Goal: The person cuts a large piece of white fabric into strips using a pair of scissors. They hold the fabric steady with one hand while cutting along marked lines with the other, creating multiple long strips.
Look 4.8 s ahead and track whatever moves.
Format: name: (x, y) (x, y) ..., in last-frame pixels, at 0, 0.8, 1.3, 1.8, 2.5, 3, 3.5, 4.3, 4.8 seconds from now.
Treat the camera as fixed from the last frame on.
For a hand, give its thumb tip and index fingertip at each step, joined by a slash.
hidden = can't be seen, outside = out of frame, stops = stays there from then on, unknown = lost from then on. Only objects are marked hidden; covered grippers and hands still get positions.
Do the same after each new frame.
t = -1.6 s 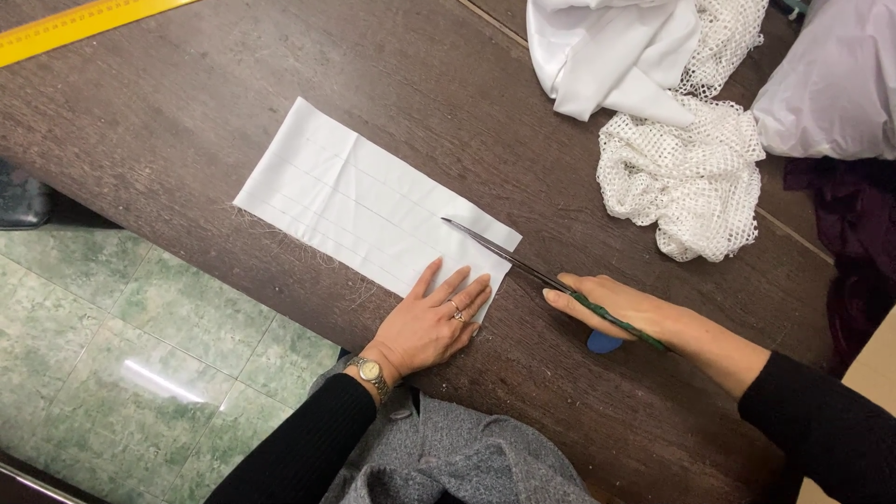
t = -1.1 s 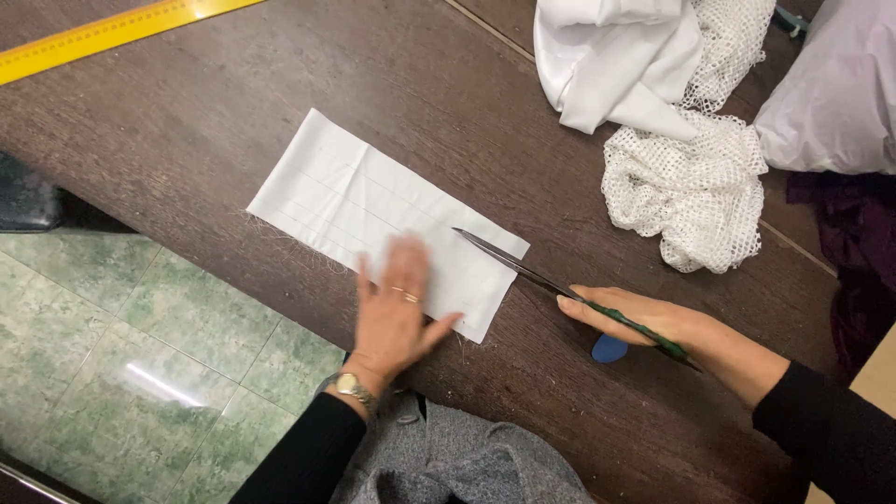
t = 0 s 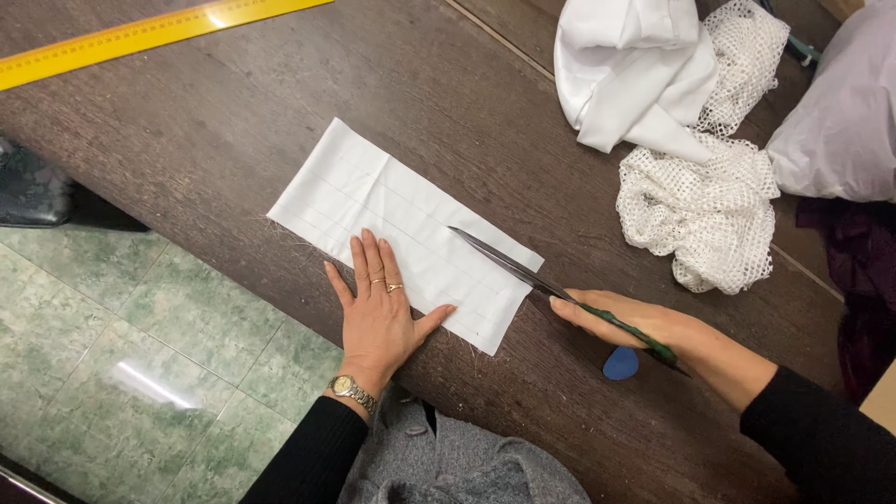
large green-handled scissors: (557, 293) (541, 282) (513, 268) (520, 265) (500, 253) (484, 240) (481, 238) (461, 227) (429, 210)
left hand: (453, 308)/(384, 239) (455, 308)/(383, 238) (455, 307)/(382, 238) (431, 291)/(354, 225) (388, 266)/(306, 205) stops
right hand: (547, 292)/(554, 298) (526, 283)/(556, 312) (491, 267)/(524, 297) (496, 256)/(532, 290) (482, 254)/(514, 279) (462, 239)/(495, 267) (460, 238)/(494, 270) (440, 226)/(474, 259) (407, 210)/(440, 239)

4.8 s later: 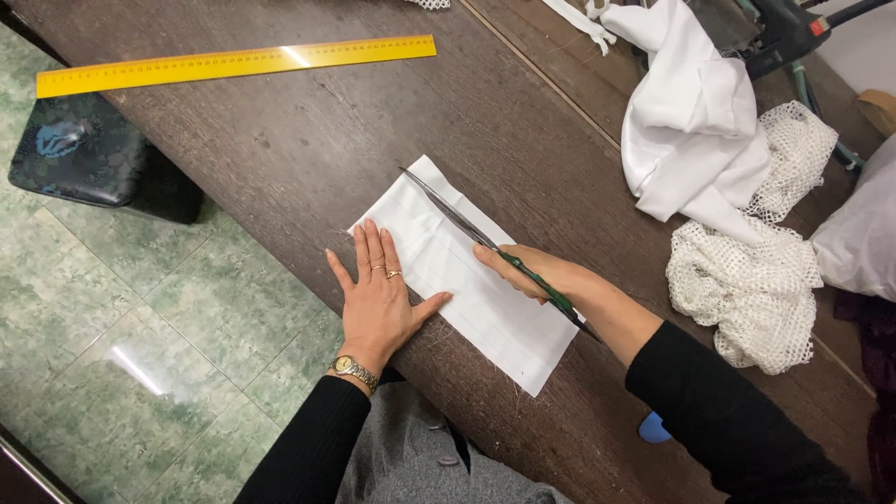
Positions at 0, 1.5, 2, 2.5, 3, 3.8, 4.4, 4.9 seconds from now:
large green-handled scissors: (497, 251) (692, 473) (651, 420) (639, 411) (644, 414) (646, 413) (647, 414) (617, 396)
left hand: (452, 297)/(386, 229) (536, 410)/(539, 375) (530, 404)/(535, 374) stops
right hand: (479, 248)/(501, 278) (696, 461)/outside (650, 427)/(652, 458) (633, 414)/(650, 443) (632, 412)/(648, 440) (637, 412)/(638, 438) (636, 414)/(652, 448) (609, 398)/(620, 425)

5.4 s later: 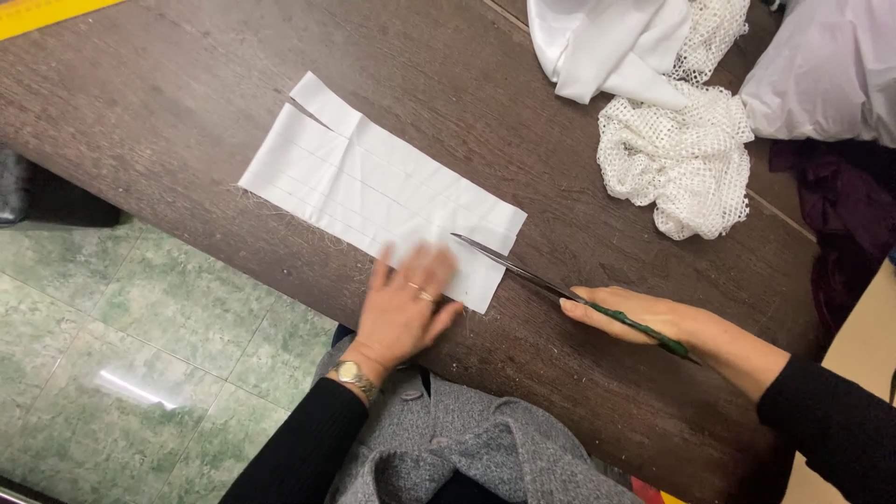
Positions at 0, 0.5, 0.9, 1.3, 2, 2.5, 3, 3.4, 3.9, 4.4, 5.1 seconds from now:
large green-handled scissors: (570, 295) (540, 281) (536, 280) (520, 274) (513, 267) (487, 252) (489, 246) (470, 235) (464, 229) (446, 223) (419, 210)
left hand: (460, 303)/(448, 257) (420, 273)/(338, 205) (420, 274)/(339, 205) (420, 273)/(338, 205) (421, 275)/(338, 205) (420, 273)/(338, 203) (367, 240)/(278, 178) stops
right hand: (555, 296)/(581, 327) (525, 278)/(541, 312) (532, 285)/(556, 313) (508, 270)/(526, 278) (494, 264)/(521, 292) (465, 249)/(504, 276) (465, 246)/(509, 275) (448, 237)/(486, 261) (444, 231)/(484, 261) (425, 225)/(462, 251) (396, 215)/(434, 243)

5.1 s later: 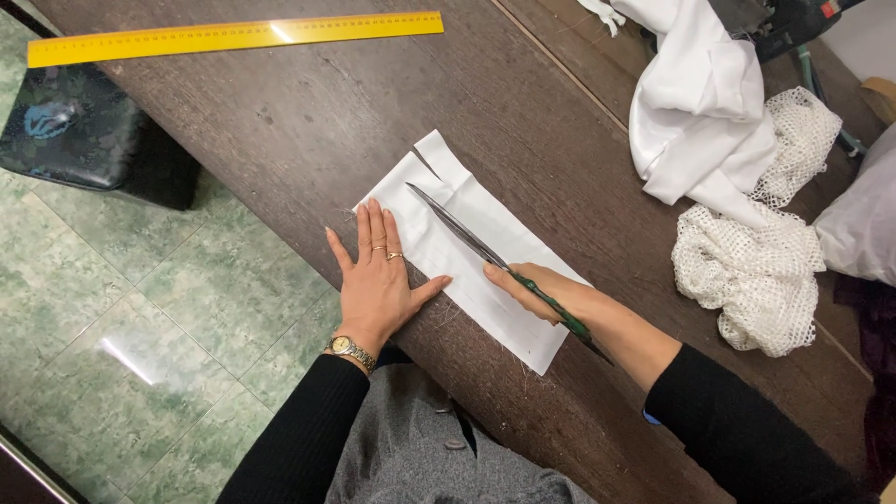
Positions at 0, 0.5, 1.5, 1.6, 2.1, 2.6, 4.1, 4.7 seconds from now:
large green-handled scissors: (505, 267) (507, 267) (541, 283) (583, 324) (686, 463) (652, 427) stops
left hand: (451, 281)/(388, 209) (451, 281)/(389, 209) (453, 282)/(388, 211) (452, 283)/(390, 213) (525, 397)/(535, 363) (522, 396)/(529, 368) stops
right hand: (486, 268)/(511, 300) (490, 262)/(513, 295) (528, 280)/(554, 318) (580, 319)/(596, 354) (698, 462)/outside (652, 438)/(658, 473) (627, 419)/(650, 454) (646, 426)/(627, 439)

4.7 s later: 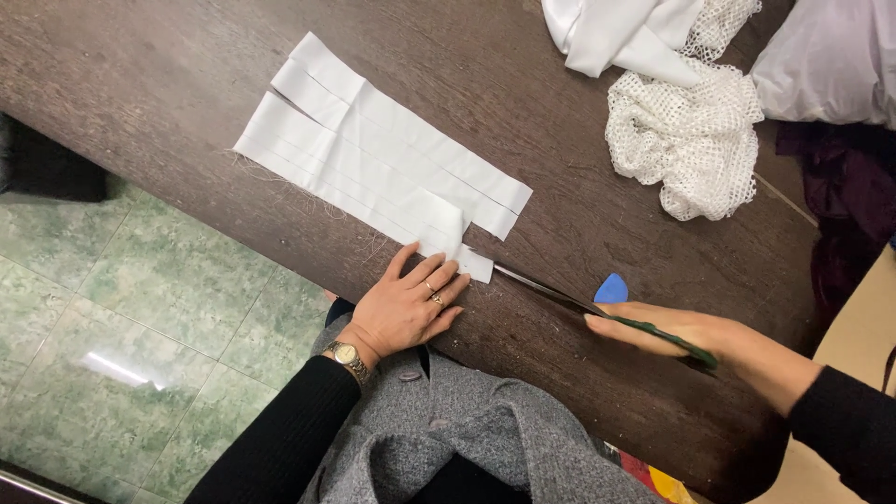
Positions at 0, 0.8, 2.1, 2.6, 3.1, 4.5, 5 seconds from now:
large green-handled scissors: (591, 309) (562, 304) (557, 296) (558, 295) (560, 306) (557, 301) (551, 297)
left hand: (462, 309)/(465, 280) (461, 308)/(464, 279) (461, 308)/(463, 280) (461, 308)/(464, 279) (469, 226)/(465, 208) (420, 247)/(362, 191) (423, 250)/(363, 191)
right hand: (587, 312)/(577, 328) (556, 312)/(558, 330) (545, 299)/(568, 329) (546, 303)/(560, 290) (545, 310)/(560, 302) (547, 302)/(534, 305) (537, 305)/(553, 296)

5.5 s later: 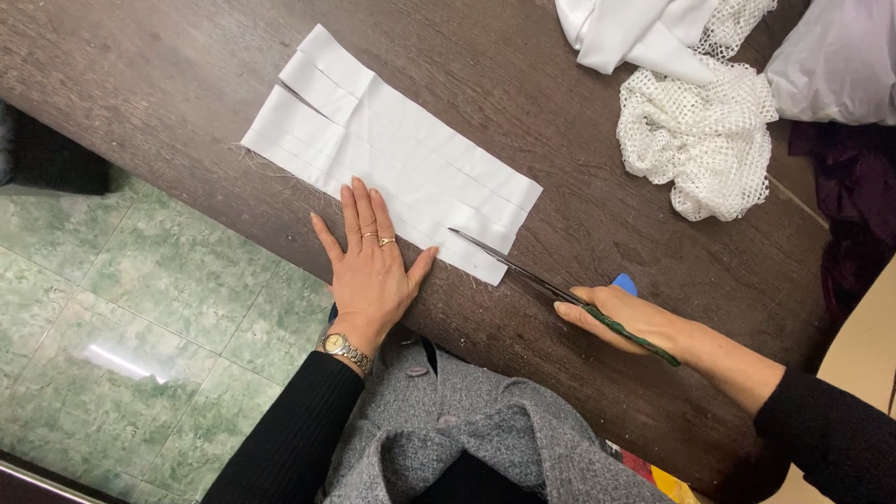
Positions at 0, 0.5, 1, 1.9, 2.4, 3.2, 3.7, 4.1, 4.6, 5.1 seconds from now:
large green-handled scissors: (566, 297) (571, 297) (536, 285) (541, 285) (518, 272) (521, 264) (494, 253) (497, 253) (467, 237) (469, 239)
left hand: (436, 248)/(376, 188) (435, 250)/(375, 189) (436, 248)/(374, 189) (436, 248)/(374, 188) (437, 247)/(373, 188) (380, 216)/(315, 158) stops
right hand: (554, 308)/(567, 300) (557, 297)/(583, 327) (526, 293)/(540, 285) (530, 285)/(557, 319) (503, 277)/(518, 269) (500, 274)/(519, 276) (475, 252)/(507, 284) (482, 251)/(504, 280) (443, 241)/(481, 268) (451, 241)/(486, 268)

